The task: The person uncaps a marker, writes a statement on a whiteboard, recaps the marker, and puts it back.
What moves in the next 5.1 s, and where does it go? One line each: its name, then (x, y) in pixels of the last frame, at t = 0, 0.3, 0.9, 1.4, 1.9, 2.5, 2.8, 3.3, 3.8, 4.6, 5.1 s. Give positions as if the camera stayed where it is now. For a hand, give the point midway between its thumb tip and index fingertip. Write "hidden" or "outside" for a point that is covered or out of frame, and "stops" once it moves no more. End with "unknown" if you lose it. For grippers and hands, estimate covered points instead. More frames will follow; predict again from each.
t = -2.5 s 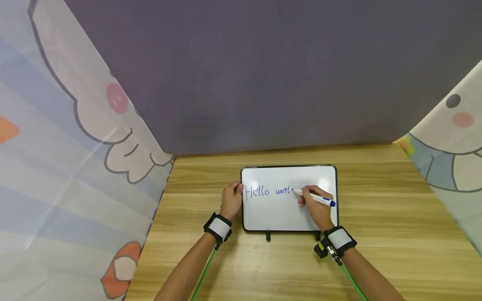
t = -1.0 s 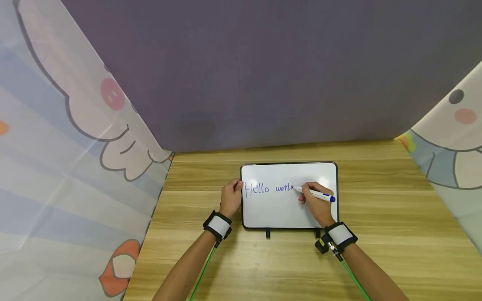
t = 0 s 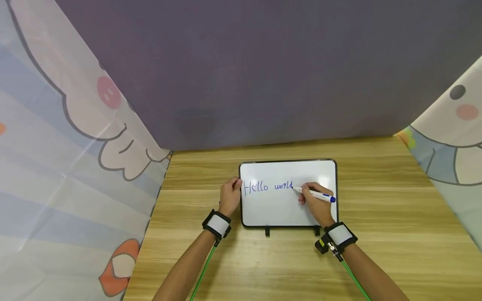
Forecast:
white marker with blue end: (315, 194) (317, 194) (323, 192) (323, 190) (323, 191) (324, 196) (323, 196) (323, 195) (359, 193) (375, 194) (323, 164)
blue marker cap: hidden hidden hidden hidden hidden hidden hidden hidden (221, 207) (216, 200) (248, 176)
left hand: (240, 183) (240, 183) (240, 184) (240, 184) (240, 184) (240, 183) (240, 183) (240, 183) (220, 191) (215, 202) (249, 176)
right hand: (305, 188) (306, 188) (314, 187) (315, 184) (315, 185) (314, 189) (314, 190) (314, 190) (350, 183) (366, 184) (311, 157)

